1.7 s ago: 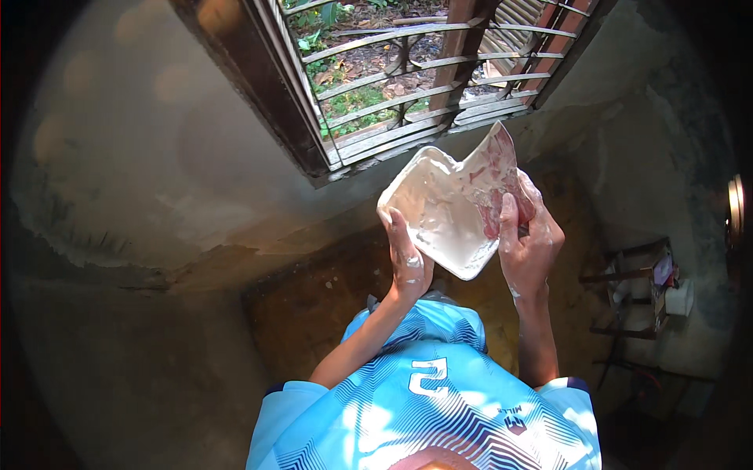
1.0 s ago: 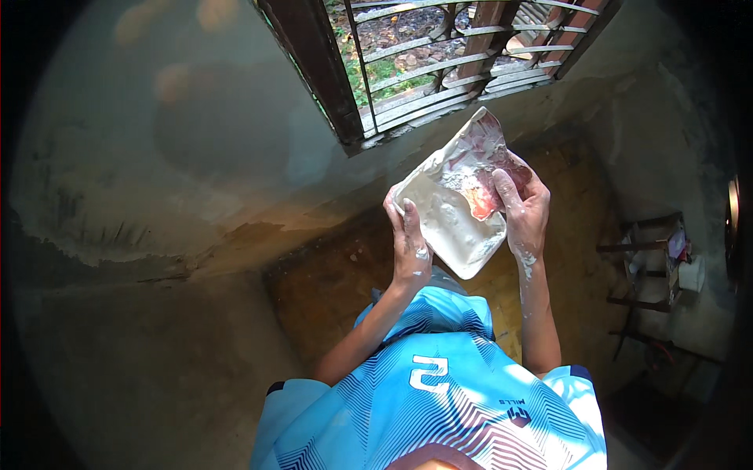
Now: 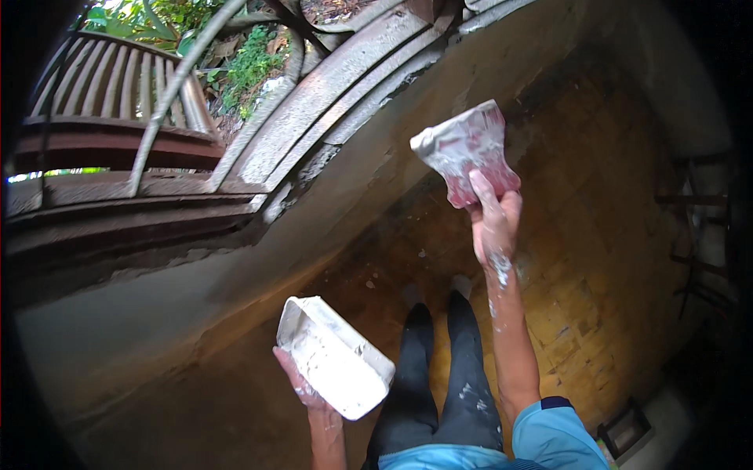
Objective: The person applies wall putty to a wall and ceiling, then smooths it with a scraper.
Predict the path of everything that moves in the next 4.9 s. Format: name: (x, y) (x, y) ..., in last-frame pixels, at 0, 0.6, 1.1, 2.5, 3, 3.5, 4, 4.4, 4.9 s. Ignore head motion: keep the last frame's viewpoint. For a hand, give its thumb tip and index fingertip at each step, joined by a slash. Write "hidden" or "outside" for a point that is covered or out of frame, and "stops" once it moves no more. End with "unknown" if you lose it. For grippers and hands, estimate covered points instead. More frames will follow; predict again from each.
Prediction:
white plastic putty tub: (334, 356) (328, 301) (317, 306) (287, 346) (304, 337) (307, 335) (290, 340) hidden hidden
red plastic putty scraper: (468, 153) (348, 173) (377, 142) (299, 227) (368, 176) (412, 144) (370, 199) (273, 259) (286, 273)
left hand: (275, 350)/(307, 318) (285, 295)/(301, 273) (271, 299)/(292, 276) (241, 340)/(255, 318) (258, 332)/(275, 307) (258, 330)/(274, 302) (243, 333)/(260, 307) unknown
right hand: (478, 176)/(475, 165) (352, 191)/(347, 176) (371, 157)/(380, 134) (303, 248)/(299, 225) (364, 188)/(371, 166) (402, 174)/(413, 155) (369, 215)/(378, 188) (283, 279)/(274, 261) (295, 289)/(285, 270)

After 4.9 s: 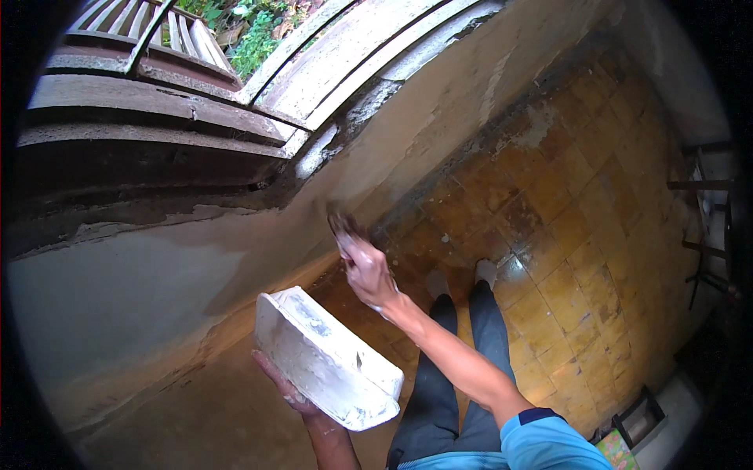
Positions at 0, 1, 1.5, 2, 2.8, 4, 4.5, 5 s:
white plastic putty tub: hidden (433, 256) (441, 255) (438, 251) (422, 232) (321, 283) hidden hidden
red plastic putty scraper: (342, 229) (519, 267) (482, 258) (464, 248) (432, 240) (362, 175) (317, 170) (381, 166)
right hand: (354, 253)/(343, 224) (561, 274)/(544, 245) (506, 239)/(493, 229) (487, 225)/(468, 212) (446, 223)/(438, 214) (379, 167)/(378, 159) (318, 164)/(318, 179) (388, 168)/(392, 155)

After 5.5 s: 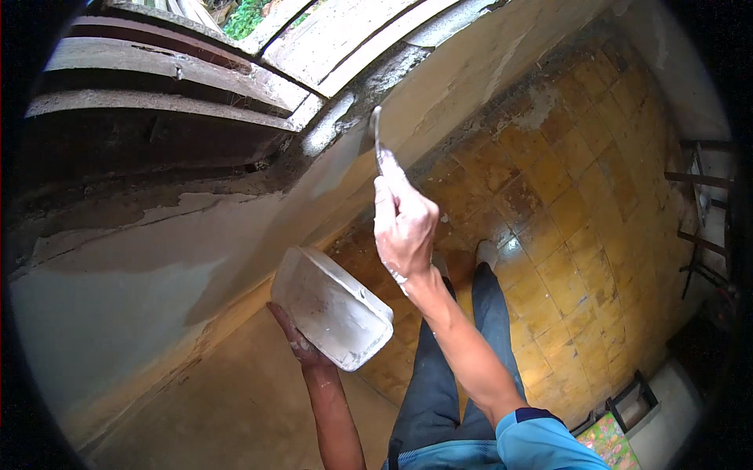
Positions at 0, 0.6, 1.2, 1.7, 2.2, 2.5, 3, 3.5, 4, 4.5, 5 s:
white plastic putty tub: hidden (354, 304) (399, 296) (409, 293) (377, 278) (377, 269) (379, 262) (331, 329) (327, 349) (344, 359) (350, 362)
red plastic putty scraper: (380, 147) (429, 213) (445, 291) (465, 239) (471, 196) (420, 251) (464, 165) (362, 149) (372, 141) (360, 190) (362, 228)
right hand: (386, 183)/(387, 159) (459, 232)/(453, 199) (488, 345)/(467, 323) (508, 276)/(479, 253) (505, 244)/(489, 188) (489, 309)/(446, 278) (479, 193)/(473, 158) (360, 193)/(356, 154) (366, 183)/(372, 141) (370, 226)/(368, 190) (384, 246)/(380, 211)

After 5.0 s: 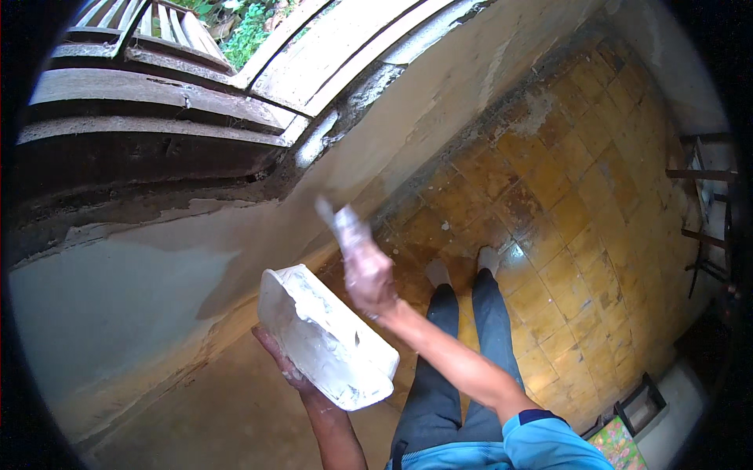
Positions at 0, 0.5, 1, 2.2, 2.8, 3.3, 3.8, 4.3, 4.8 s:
white plastic putty tub: (327, 337) (360, 330) (405, 305) hidden (432, 297) (361, 341) (392, 317) (406, 298) (371, 331)
red plastic putty scraper: (337, 221) (393, 191) (473, 151) (552, 33) (482, 84) (404, 173) (421, 150) (424, 146) (376, 162)
left hand: (252, 338)/(280, 298) (275, 333)/(306, 288) (312, 300)/(349, 249) unknown
right hand: (356, 237)/(351, 207) (400, 216)/(398, 186) (467, 164)/(470, 138) (541, 60)/(541, 44) (484, 124)/(487, 100) (415, 206)/(416, 177) (424, 174)/(423, 151) (431, 175)/(432, 148) (378, 203)/(371, 189)

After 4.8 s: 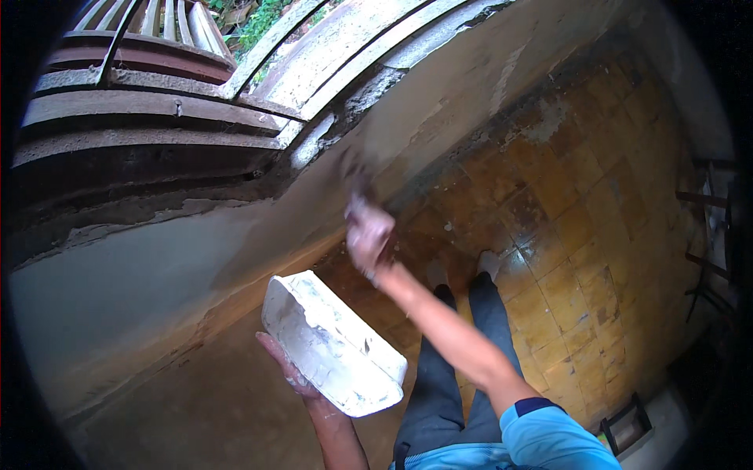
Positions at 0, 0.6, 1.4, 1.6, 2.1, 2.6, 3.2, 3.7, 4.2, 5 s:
white plastic putty tub: (333, 343) (293, 375) hidden hidden hidden hidden hidden hidden hidden hidden
red plastic putty scraper: (354, 176) (300, 259) hidden hidden hidden hidden hidden hidden hidden hidden
left hand: (253, 350)/(281, 299) (225, 372)/(253, 338) unknown
right hand: (355, 218)/(348, 204) (309, 279)/(297, 259) unknown

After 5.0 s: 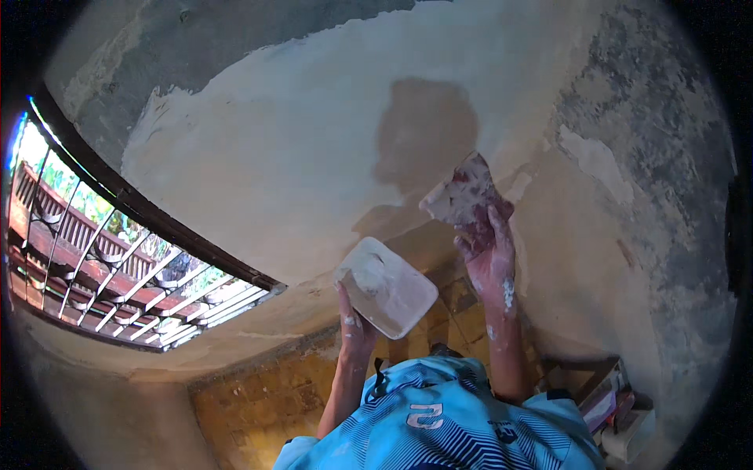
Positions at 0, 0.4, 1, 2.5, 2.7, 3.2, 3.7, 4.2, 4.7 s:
white plastic putty tub: (385, 288) (392, 255) (365, 250) (365, 249) (362, 251) (359, 249) (352, 257) (354, 252) (347, 257)
red plastic putty scraper: (466, 197) (498, 102) (432, 94) (452, 110) (480, 106) (482, 115) (463, 121) (453, 122) (439, 143)
left hand: (339, 285)/(366, 267) (354, 262)/(367, 243) (335, 255)/(339, 240) (335, 251)/(337, 235) (331, 254)/(333, 238) (328, 254)/(333, 235) (322, 259)/(329, 243) (325, 254)/(331, 237) (318, 258)/(323, 243)
right hand: (494, 213)/(485, 202) (495, 110)/(491, 107) (426, 121)/(437, 99) (450, 129)/(458, 98) (476, 129)/(482, 103) (471, 134)/(476, 108) (459, 141)/(470, 112) (448, 139)/(461, 111) (442, 158)/(443, 131)

